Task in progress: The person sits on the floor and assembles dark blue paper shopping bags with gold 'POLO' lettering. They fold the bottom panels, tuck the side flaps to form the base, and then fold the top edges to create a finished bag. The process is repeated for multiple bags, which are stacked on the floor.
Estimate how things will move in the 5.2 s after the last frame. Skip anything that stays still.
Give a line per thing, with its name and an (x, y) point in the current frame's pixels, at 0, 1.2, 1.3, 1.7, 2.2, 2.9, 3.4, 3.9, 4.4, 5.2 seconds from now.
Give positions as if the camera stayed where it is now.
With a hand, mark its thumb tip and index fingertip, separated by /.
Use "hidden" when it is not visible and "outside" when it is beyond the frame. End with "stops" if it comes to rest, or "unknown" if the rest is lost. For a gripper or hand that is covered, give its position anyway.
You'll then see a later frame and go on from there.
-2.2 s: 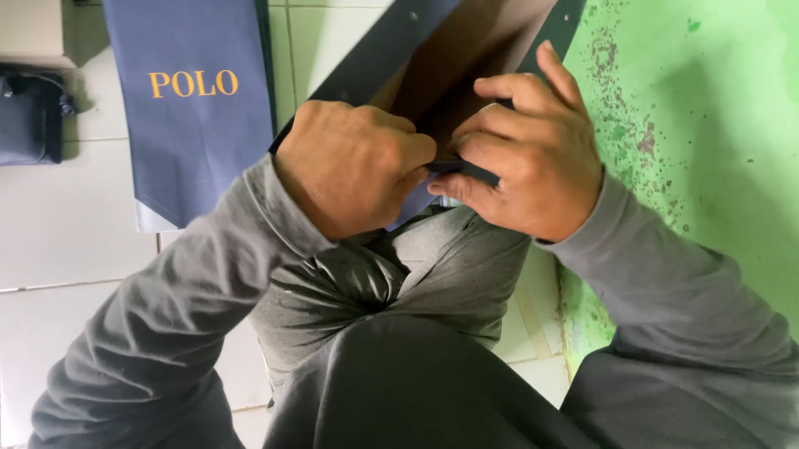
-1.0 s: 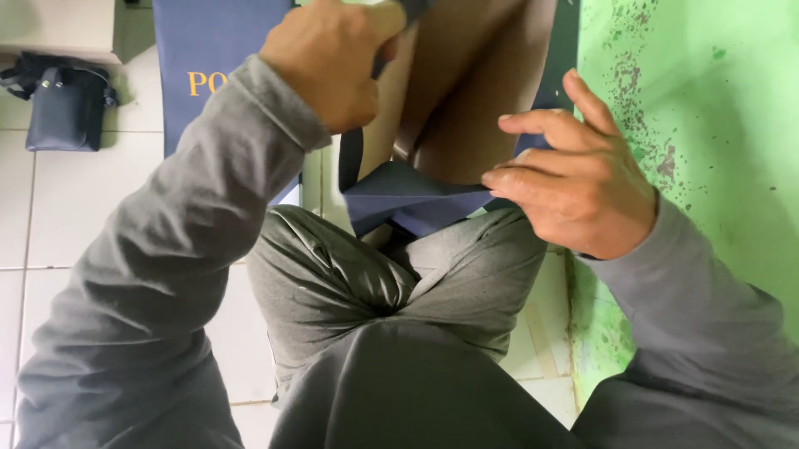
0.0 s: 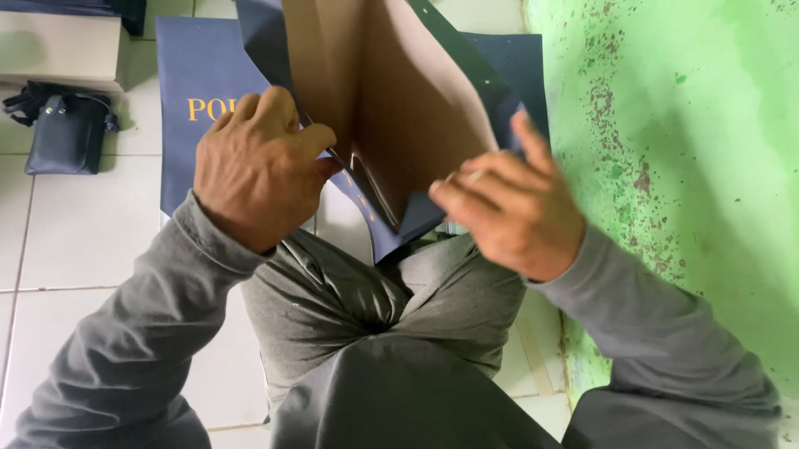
dark blue POLO paper bag: (387, 125) (331, 136) (332, 136) (335, 129) (328, 126) (352, 129) (376, 105) (365, 95) (374, 107) (399, 117)
left hand: (330, 154)/(323, 138) (302, 176)/(295, 180) (306, 173)/(300, 180) (337, 188)/(318, 187) (323, 138)/(327, 152) (192, 38)/(245, 9) (256, 151)/(259, 157) (416, 170)/(441, 160) (349, 183)/(386, 173) (346, 210)/(408, 147)
right hand: (443, 193)/(438, 185) (436, 223)/(436, 198) (430, 217)/(444, 210) (440, 196)/(451, 203) (478, 158)/(465, 168) (505, 141)/(487, 153) (527, 11)/(512, 14) (442, 16)/(415, 2) (463, 189)/(437, 155) (440, 189)/(474, 187)

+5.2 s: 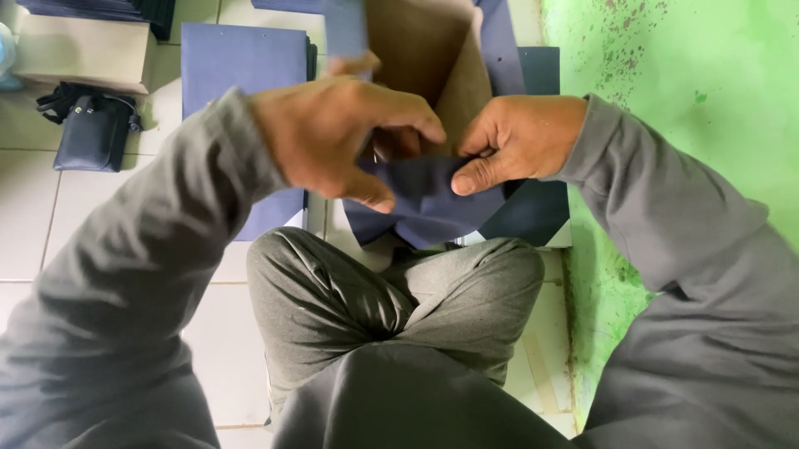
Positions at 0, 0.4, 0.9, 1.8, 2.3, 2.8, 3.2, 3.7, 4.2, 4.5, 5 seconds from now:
dark blue POLO paper bag: (424, 118) (434, 123) (435, 127) (440, 129) (452, 120) (458, 125) (464, 129) (478, 134) (469, 131) stops
left hand: (368, 209)/(433, 148) (360, 197)/(411, 176) (373, 193)/(418, 157) (418, 217)/(345, 121) (369, 172)/(353, 110) (394, 122)/(339, 41) (387, 128)/(404, 88) (424, 215)/(420, 175) (449, 202)/(430, 162) (447, 196)/(444, 167) (439, 194)/(431, 183)
right hand: (461, 192)/(496, 191) (466, 196)/(460, 193) (453, 191)/(446, 195) (441, 189)/(424, 191) (445, 183)/(421, 181) (484, 195)/(453, 188) (492, 202)/(458, 173) (524, 209)/(496, 207) (496, 210)/(469, 213) (480, 179)/(455, 166) (465, 214)/(485, 190)

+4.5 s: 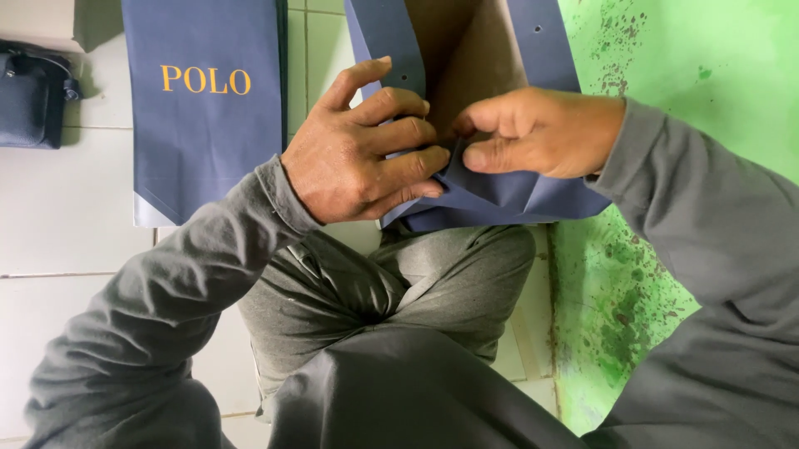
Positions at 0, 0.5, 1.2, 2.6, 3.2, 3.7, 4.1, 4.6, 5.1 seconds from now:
dark blue POLO paper bag: (468, 112) (468, 115) (430, 116) (439, 120) (439, 118) (455, 100) (468, 110) (514, 102) (483, 110)
left hand: (443, 183)/(440, 151) (434, 180)/(425, 168) (369, 194)/(371, 193) (406, 202)/(395, 209) (416, 206)/(398, 196) (436, 168)/(431, 165) (372, 163)/(410, 134) (454, 153)/(457, 134) (374, 86)/(422, 23)
right hand: (476, 164)/(449, 150) (461, 201)/(482, 176) (535, 234)/(510, 154) (470, 226)/(477, 219) (467, 224)/(482, 205) (468, 172)/(480, 162) (508, 177)/(502, 188) (469, 183)/(489, 157) (511, 190)/(510, 204)

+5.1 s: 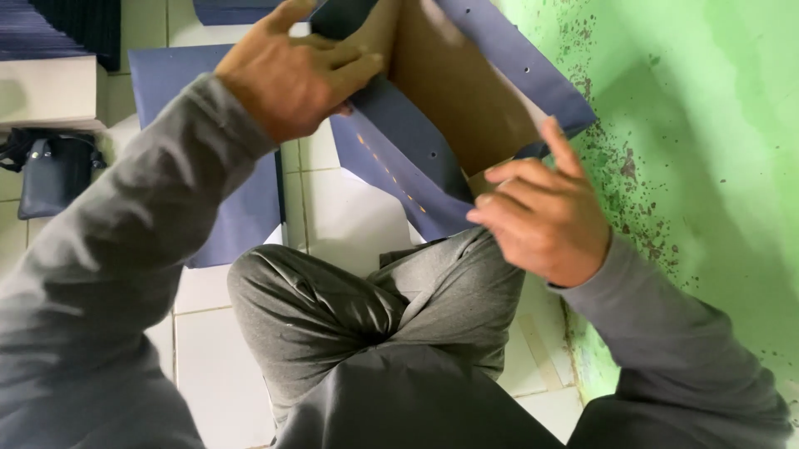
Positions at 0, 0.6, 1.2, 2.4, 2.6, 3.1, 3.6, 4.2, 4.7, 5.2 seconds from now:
dark blue POLO paper bag: (443, 125) (410, 131) (405, 144) (377, 138) (378, 146) (382, 150) (383, 152) (382, 134) (386, 137) (378, 131)
left hand: (340, 115)/(376, 53) (331, 195)/(309, 165) (333, 239)/(352, 196) (308, 182)/(277, 178) (285, 195)/(264, 184) (303, 215)/(287, 196) (270, 213)/(265, 192) (263, 88)/(261, 24) (254, 74)/(264, 49) (229, 78)/(244, 71)
right hand: (480, 197)/(480, 212) (456, 198)/(446, 129) (453, 201)/(442, 185) (453, 172)/(485, 165) (473, 177)/(509, 172) (483, 180)/(503, 151) (507, 171)/(508, 144) (496, 72)/outside (498, 74)/(521, 22) (478, 52)/(507, 52)

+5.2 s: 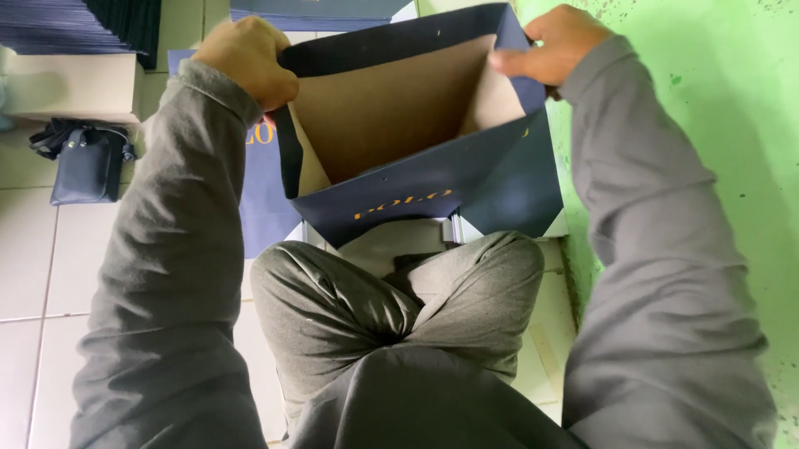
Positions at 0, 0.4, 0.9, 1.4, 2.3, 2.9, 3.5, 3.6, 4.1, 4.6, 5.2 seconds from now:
dark blue POLO paper bag: (406, 137) (410, 137) (409, 139) (414, 131) (452, 134) (456, 148) (454, 149) (450, 149) (421, 158) (419, 151) (405, 162)
left hand: (267, 81)/(281, 76) (261, 85)/(260, 76) (260, 84)/(271, 54) (283, 101)/(305, 62) (377, 189)/(368, 147) (369, 181)/(366, 172) (360, 174)/(366, 156) (357, 173)/(367, 153) (338, 159)/(335, 150) (318, 137)/(347, 122) (367, 137)/(351, 144)
right hand: (507, 64)/(535, 64) (524, 63)/(528, 49) (525, 70)/(533, 36) (369, 221)/(363, 171) (391, 164)/(420, 166) (381, 176)/(381, 165) (395, 158)/(403, 160) (404, 157)/(411, 158) (403, 157)/(411, 121) (508, 179)/(516, 114) (490, 136)/(506, 126)

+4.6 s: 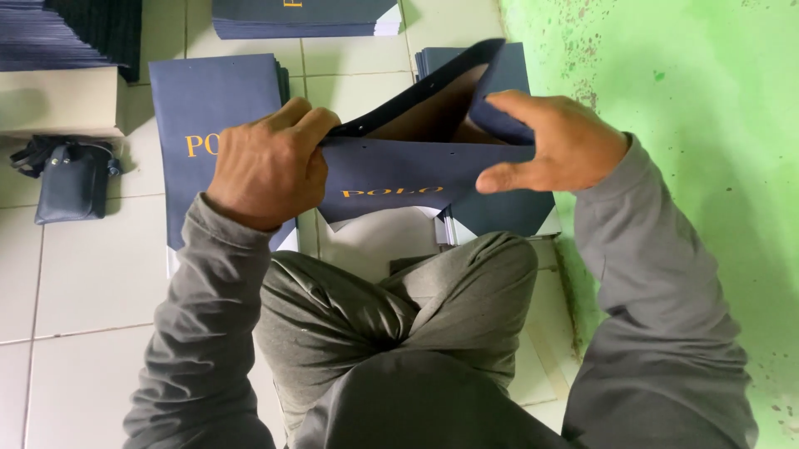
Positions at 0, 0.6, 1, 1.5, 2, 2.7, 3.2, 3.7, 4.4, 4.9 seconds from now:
dark blue POLO paper bag: (399, 152) (388, 163) (375, 166) (355, 164) (357, 156) (357, 159) (351, 163) (360, 146) (367, 149) (355, 121)
left hand: (298, 142)/(326, 126) (349, 141)/(332, 148) (344, 132)/(336, 136) (402, 131)/(383, 125) (413, 123)/(406, 113) (400, 127)/(385, 108) (254, 128)/(252, 120) (316, 196)/(302, 202) (345, 223)/(328, 211) (310, 206)/(299, 193)
right hand: (490, 177)/(496, 112) (471, 135)/(486, 124) (435, 126)/(448, 127) (446, 122)/(451, 121) (457, 125)/(457, 116) (420, 171)/(427, 161) (425, 170)/(435, 176) (418, 179)/(422, 174) (426, 198)/(432, 197) (411, 190)/(414, 186)

